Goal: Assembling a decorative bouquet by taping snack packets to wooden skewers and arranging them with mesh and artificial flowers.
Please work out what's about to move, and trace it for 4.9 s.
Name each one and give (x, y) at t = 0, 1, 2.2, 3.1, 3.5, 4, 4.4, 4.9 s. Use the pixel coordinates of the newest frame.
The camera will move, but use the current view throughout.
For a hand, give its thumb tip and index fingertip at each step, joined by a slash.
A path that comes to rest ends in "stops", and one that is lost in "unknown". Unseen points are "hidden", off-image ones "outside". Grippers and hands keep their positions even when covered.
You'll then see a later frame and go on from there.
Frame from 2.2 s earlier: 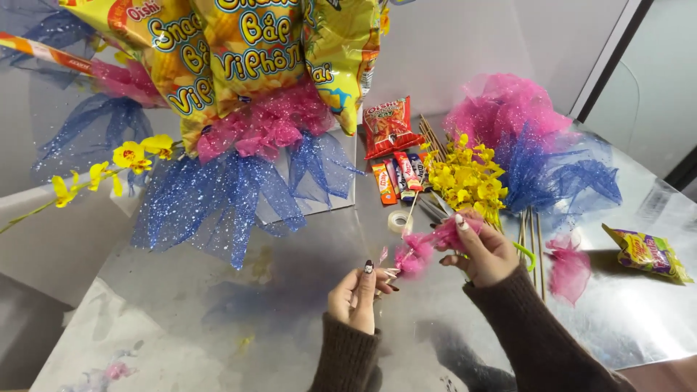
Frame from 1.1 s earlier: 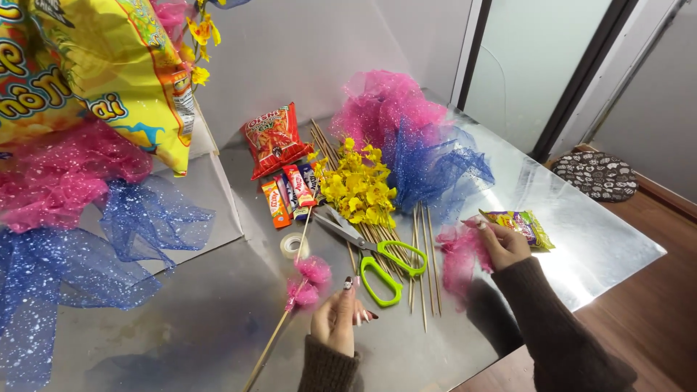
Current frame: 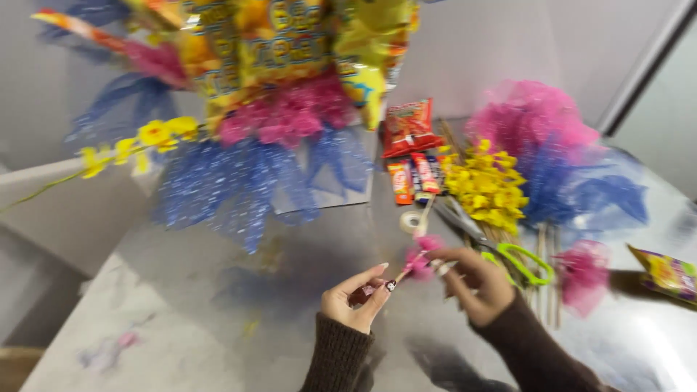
wooden skewer: (400, 278) (400, 278) (389, 290) (394, 283) (338, 332) (328, 341) (365, 307) (365, 307)
pink glitter mesh piece: (429, 247) (429, 247) (430, 259) (453, 233) (418, 258) (416, 267) (465, 234) (417, 260)
crumpled pink tape scrap: hidden hidden hidden hidden hidden hidden (354, 282) (316, 283)
left hand: (387, 288)/(384, 268) (116, 350)/(112, 350) (376, 298)/(373, 285) (390, 284)/(383, 263) (399, 271)/(399, 283) (391, 283)/(389, 301) (352, 298)/(359, 316) (307, 295)/(331, 292)
right hand: (443, 270)/(429, 258) (281, 325)/(272, 323) (431, 249)/(437, 247) (458, 242)/(461, 244) (421, 263)/(426, 257) (411, 263)/(407, 277) (458, 236)/(461, 232) (423, 248)/(417, 261)

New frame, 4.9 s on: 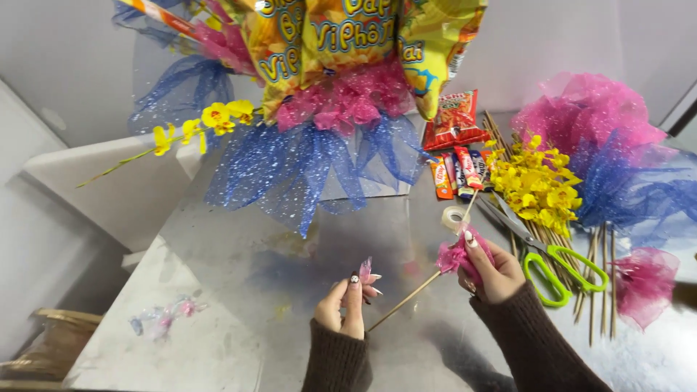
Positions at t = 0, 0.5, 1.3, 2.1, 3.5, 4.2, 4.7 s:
pink glitter mesh piece: (462, 255) (395, 269) (371, 280) (367, 285) (451, 278) (601, 280) (631, 274)
crumpled pink tape scrap: (367, 271) (178, 311) (162, 309) (144, 328) (162, 319) hidden hidden
left hand: (353, 283)/(375, 281) (182, 320)/(192, 330) (159, 307)/(156, 315) (154, 337)/(154, 329) (430, 292)/(424, 288) (553, 251)/(546, 248) (599, 240)/(604, 221)
right hand: (469, 243)/(461, 255) (403, 258)/(392, 268) (377, 268)/(367, 281) (371, 277)/(357, 286) (452, 291)/(449, 268) (614, 301)/(611, 307) (630, 289)/(640, 292)

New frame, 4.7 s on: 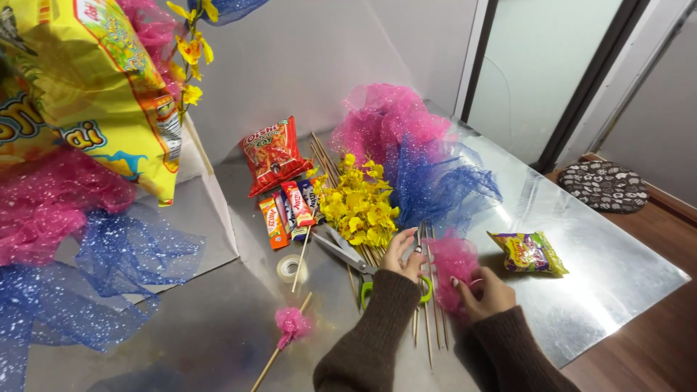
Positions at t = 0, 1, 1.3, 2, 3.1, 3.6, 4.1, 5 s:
wooden skewer: (279, 347) (270, 346) (276, 348) (217, 336) outside outside outside outside
pink glitter mesh piece: (454, 269) (438, 289) stops
pink glitter mesh piece: (292, 323) (290, 316) (317, 288) (347, 268) (327, 293) (259, 369) (254, 375) (240, 386)
left hand: (415, 255)/(415, 233) (280, 348)/(276, 351) (285, 347)/(284, 349) (252, 329)/(240, 334) outside outside outside outside
right hand: (456, 286)/(464, 285) (286, 326)/(292, 329) (301, 292)/(298, 306) (338, 267)/(320, 278) (318, 292)/(308, 291) (284, 349)/(265, 353) (268, 355)/(264, 360) outside/(230, 340)

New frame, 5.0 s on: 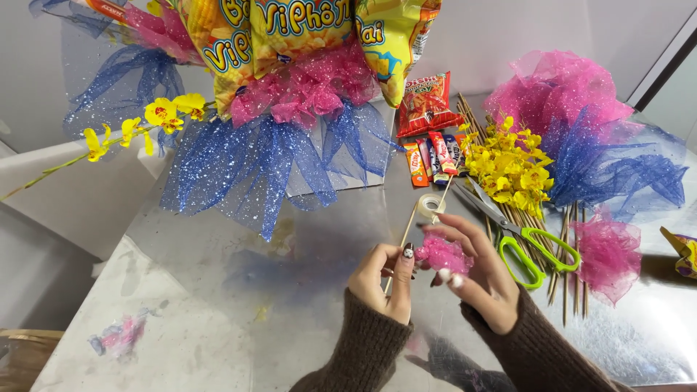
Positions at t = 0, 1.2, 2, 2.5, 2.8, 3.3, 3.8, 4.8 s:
wooden skewer: (401, 248) (397, 250) (397, 250) (395, 257) (391, 266) (393, 253) (393, 255) (391, 261)
pink glitter mesh piece: (444, 255) (439, 260) (442, 271) (433, 274) (464, 247) (438, 273) (428, 278) (447, 263)
left hand: (406, 255)/(409, 266) (399, 264)/(401, 261) (405, 272)/(402, 284) (393, 277)/(394, 290) (366, 273)/(372, 282) (397, 268)/(397, 280) (392, 274)/(390, 286) (388, 274)/(394, 282)
right hand: (441, 275)/(440, 220) (441, 264)/(438, 261) (425, 261)/(422, 264) (422, 259)/(423, 269) (457, 237)/(454, 245) (423, 259)/(428, 268) (414, 268)/(418, 274) (452, 260)/(443, 261)

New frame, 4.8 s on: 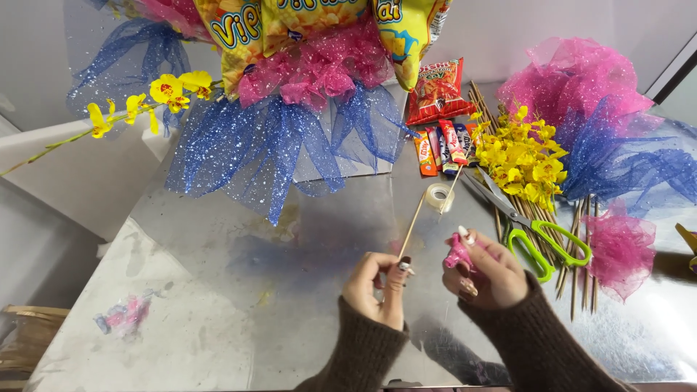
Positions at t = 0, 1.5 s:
left hand: (400, 263)/(405, 271) (425, 262)/(426, 277)
right hand: (463, 251)/(454, 252) (446, 255)/(443, 265)

